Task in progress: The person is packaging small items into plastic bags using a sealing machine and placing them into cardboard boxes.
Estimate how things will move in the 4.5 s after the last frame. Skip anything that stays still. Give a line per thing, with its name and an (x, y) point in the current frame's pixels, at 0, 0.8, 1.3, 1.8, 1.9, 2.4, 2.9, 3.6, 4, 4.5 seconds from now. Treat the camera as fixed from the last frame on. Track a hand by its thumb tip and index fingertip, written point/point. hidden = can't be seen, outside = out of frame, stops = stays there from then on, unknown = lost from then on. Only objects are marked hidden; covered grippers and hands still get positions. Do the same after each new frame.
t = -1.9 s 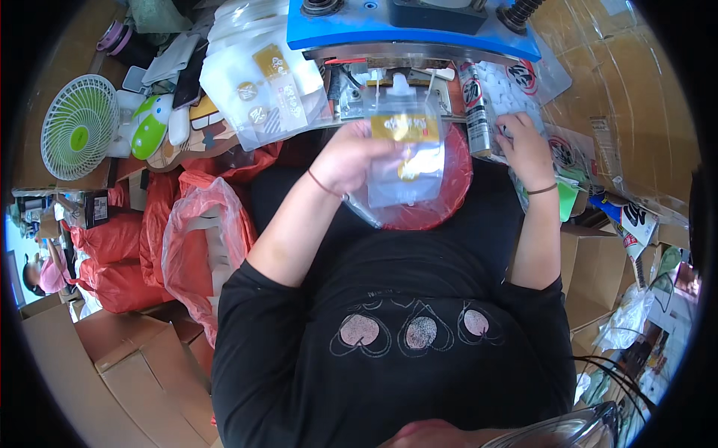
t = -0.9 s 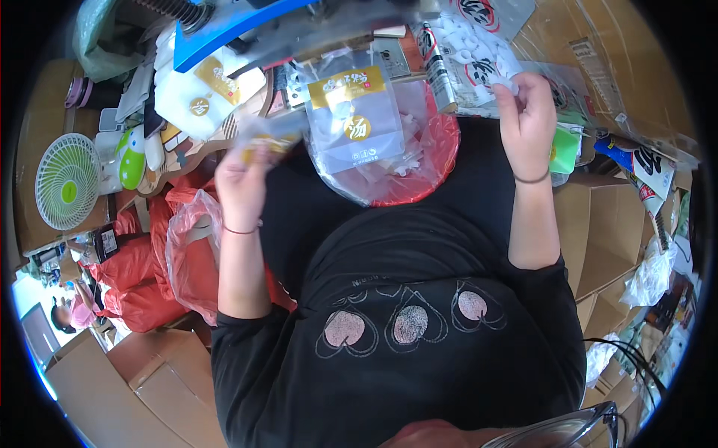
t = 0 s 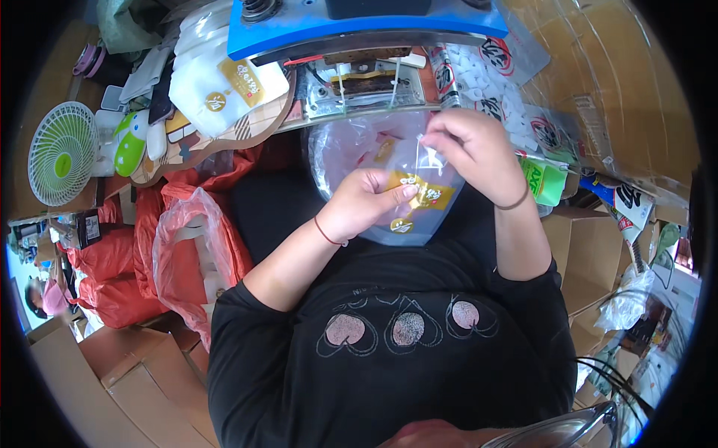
clear pouch with gold label: (415, 199) (375, 131) (361, 134) (361, 134) hidden hidden hidden hidden hidden hidden
clear pouch with gold label: hidden hidden hidden (313, 196) (264, 147) (246, 129) (374, 169) (381, 142) stops
clear pouch with gold label: hidden hidden hidden hidden hidden hidden (228, 90) (228, 90) (227, 91) (353, 137)
white plastic spout: hidden hidden hidden hidden hidden (516, 143) (410, 120) (378, 78) hidden hidden
white plastic spout: hidden hidden hidden hidden hidden hidden hidden hidden (499, 107) (395, 117)
left hand: (412, 191)/(414, 197) (365, 126)/(371, 113) (409, 172)/(412, 157) (287, 204)/(295, 197) (211, 161)/(208, 142) (262, 141)/(255, 120) (361, 170)/(358, 170) (373, 137)/(377, 126) (276, 100)/(239, 75) (338, 160)/(337, 157)
right hand: (429, 139)/(431, 136) (484, 118)/(486, 114) (486, 117)/(487, 116) (488, 117)/(489, 116) (488, 119)/(490, 117) (517, 153)/(511, 133) (421, 112)/(417, 108) (486, 117)/(487, 98) (499, 115)/(499, 99) (400, 123)/(398, 110)

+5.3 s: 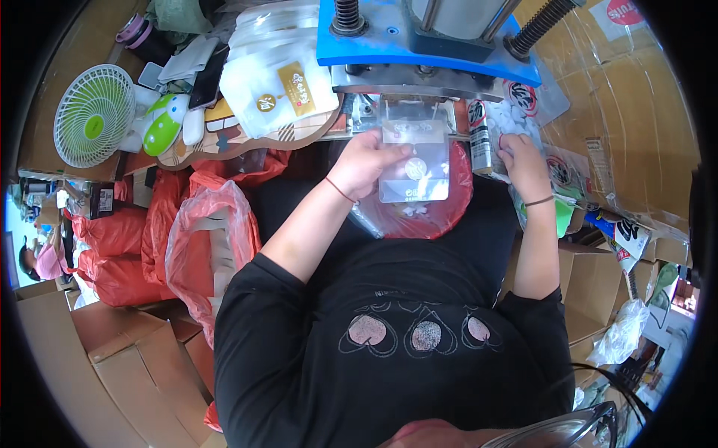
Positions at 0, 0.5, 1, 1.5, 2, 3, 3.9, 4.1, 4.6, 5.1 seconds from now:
clear pouch with gold label: (283, 95) (333, 135) (432, 201) (420, 180) (411, 150) hidden hidden hidden hidden hidden
clear pouch with gold label: hidden (283, 92) (283, 92) (283, 92) (283, 92) (432, 198) (410, 151) hidden hidden hidden
clear pouch with gold label: hidden hidden hidden hidden hidden (282, 95) (355, 149) (401, 165) (420, 185) (409, 150)
white plastic spout: hidden (459, 157) (452, 153) (428, 117) hidden hidden hidden hidden hidden hidden
white plastic spout: hidden hidden hidden hidden hidden hidden (444, 167) (436, 135) (427, 126) hidden
left hand: (406, 147)/(408, 140) (326, 143)/(332, 144) (420, 191)/(429, 198) (417, 182)/(425, 174) (367, 116)/(345, 101) (428, 204)/(435, 196) (341, 157)/(342, 151) (383, 177)/(379, 178) (419, 190)/(426, 179) (320, 131)/(300, 94)
right hand: (504, 153)/(505, 143) (464, 157)/(465, 150) (449, 137)/(452, 141) (506, 141)/(507, 123) (504, 138)/(508, 128) (470, 137)/(463, 123) (445, 168)/(445, 158) (427, 148)/(432, 134) (491, 128)/(491, 115) (512, 142)/(514, 124)

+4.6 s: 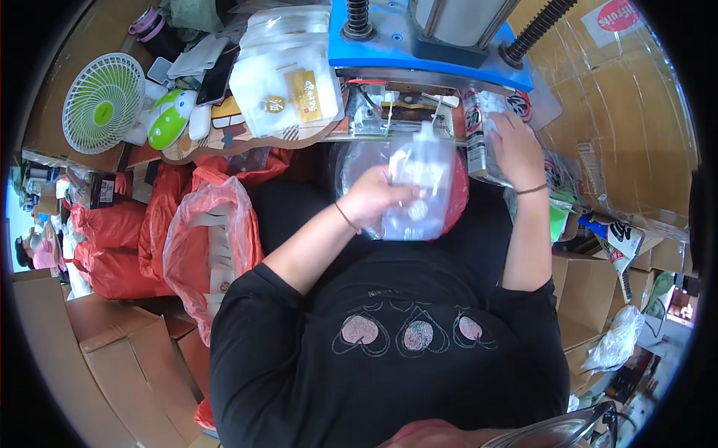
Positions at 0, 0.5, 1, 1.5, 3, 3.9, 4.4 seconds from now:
clear pouch with gold label: (418, 188) (409, 155) hidden hidden hidden hidden hidden
clear pouch with gold label: (292, 99) (288, 98) (407, 164) (423, 191) hidden hidden hidden
clear pouch with gold label: hidden hidden (288, 98) (288, 98) (431, 197) (411, 155) hidden
clear pouch with gold label: hidden hidden hidden hidden (291, 102) (287, 101) (402, 167)
white plastic spout: hidden (508, 142) (435, 127) (436, 138) hidden hidden hidden
white plastic spout: hidden hidden hidden hidden hidden (504, 149) (435, 150)
left hand: (418, 192)/(425, 182) (324, 134)/(308, 98) (391, 176)/(382, 176) (425, 193)/(432, 188) (429, 203)/(432, 203) (326, 120)/(305, 92) (385, 178)/(378, 178)
right hand: (487, 135)/(488, 123) (508, 150)/(510, 132) (438, 135)/(439, 123) (489, 134)/(487, 116) (447, 151)/(449, 150) (501, 157)/(504, 145) (442, 145)/(438, 142)

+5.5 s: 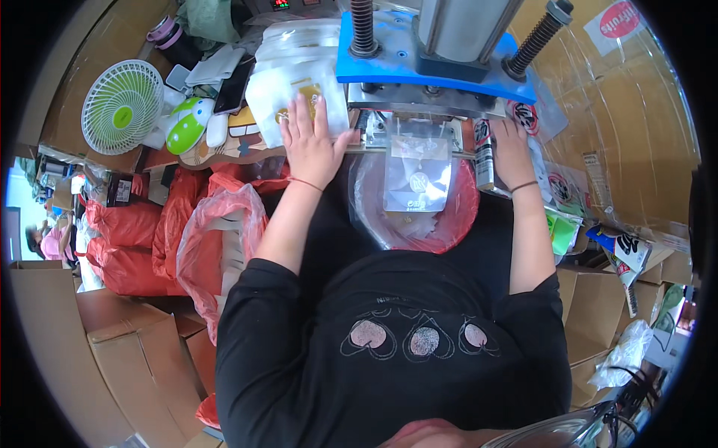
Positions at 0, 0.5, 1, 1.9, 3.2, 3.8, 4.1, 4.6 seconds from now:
clear pouch with gold label: (298, 110) (393, 157) (423, 206) (419, 167) hidden hidden hidden hidden
clear pouch with gold label: hidden (300, 112) (300, 112) (300, 112) (432, 212) (418, 169) stops
clear pouch with gold label: hidden hidden hidden hidden (302, 113) (302, 113) (319, 148) (329, 151)
white plastic spout: hidden hidden hidden (462, 181) (444, 162) (433, 141) (427, 130) (418, 114)
left hand: (345, 131)/(320, 99) (368, 171)/(369, 172) (410, 205)/(409, 208) (414, 156)/(415, 147) (431, 219)/(438, 214) (378, 136)/(358, 121) (327, 159)/(335, 139) (326, 164)/(338, 144)
right hand: (500, 137)/(493, 118) (499, 165)/(495, 142) (464, 173)/(461, 164) (456, 190)/(460, 173) (500, 148)/(511, 126) (505, 158)/(499, 145) (520, 154)/(526, 139) (433, 208)/(457, 188)

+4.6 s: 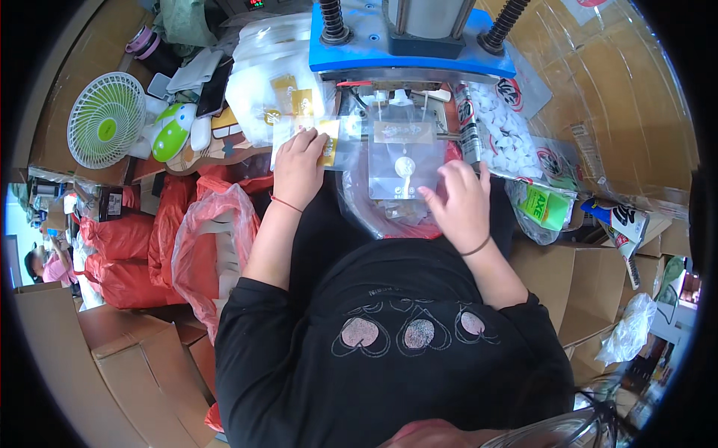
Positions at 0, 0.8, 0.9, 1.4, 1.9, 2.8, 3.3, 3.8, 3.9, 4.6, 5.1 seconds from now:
clear pouch with gold label: (403, 152) (402, 213) (368, 206) (317, 215) hidden hidden hidden hidden hidden hidden hidden
clear pouch with gold label: (314, 143) (293, 130) stops
clear pouch with gold label: hidden hidden hidden hidden hidden hidden hidden (405, 195) (408, 213) (419, 191) (432, 201)
white plastic spout: (401, 99) (419, 169) (386, 168) hidden hidden hidden hidden hidden hidden hidden hidden
left hand: (313, 156)/(323, 136) (384, 213)/(382, 188) (351, 208)/(353, 188) (304, 211)/(309, 198) (235, 161)/(234, 153) (349, 225)/(345, 205) (371, 229)/(378, 215) (395, 203)/(386, 158) (395, 213)/(402, 185) (399, 204)/(400, 209) (421, 212)/(427, 216)
right hand: (424, 192)/(446, 170) (415, 235)/(412, 226) (456, 233)/(458, 229) (522, 188)/(535, 174) (557, 214)/(557, 206) (422, 209)/(423, 209) (424, 186)/(436, 179) (428, 200)/(426, 200) (430, 228)/(423, 224) (456, 147)/(451, 139) (446, 145)/(445, 145)

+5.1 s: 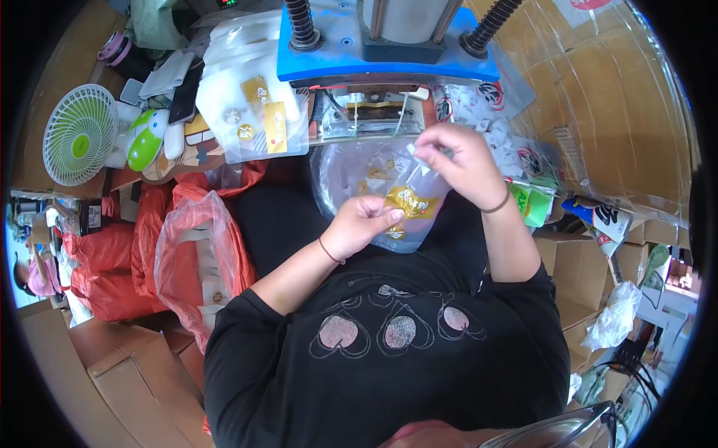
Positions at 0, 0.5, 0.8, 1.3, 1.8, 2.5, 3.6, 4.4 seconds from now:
clear pouch with gold label: (265, 130) (265, 130) (265, 130) (265, 130) (293, 148) (407, 193) (382, 152) hidden
clear pouch with gold label: (408, 206) (417, 212) (415, 208) (381, 150) (381, 155) hidden hidden hidden
clear pouch with gold label: hidden hidden hidden hidden hidden hidden (279, 139) (406, 205)
white plastic spout: (416, 152) (434, 161) (427, 161) hidden hidden hidden hidden hidden
white plastic spout: hidden hidden hidden (470, 157) (462, 155) (419, 142) hidden hidden
white plastic spout: hidden hidden hidden hidden hidden hidden (479, 148) (420, 155)
left hand: (398, 215)/(404, 218) (405, 213)/(413, 219) (407, 219)/(414, 218) (379, 159)/(385, 153) (284, 158)/(287, 151) (398, 201)/(402, 200) (288, 154)/(286, 130) (399, 201)/(409, 200)
right hand: (423, 149)/(422, 149) (438, 160)/(439, 161) (434, 158)/(428, 148) (469, 164)/(471, 154) (464, 159)/(464, 150) (422, 144)/(422, 137) (478, 152)/(482, 142) (431, 146)/(427, 135)

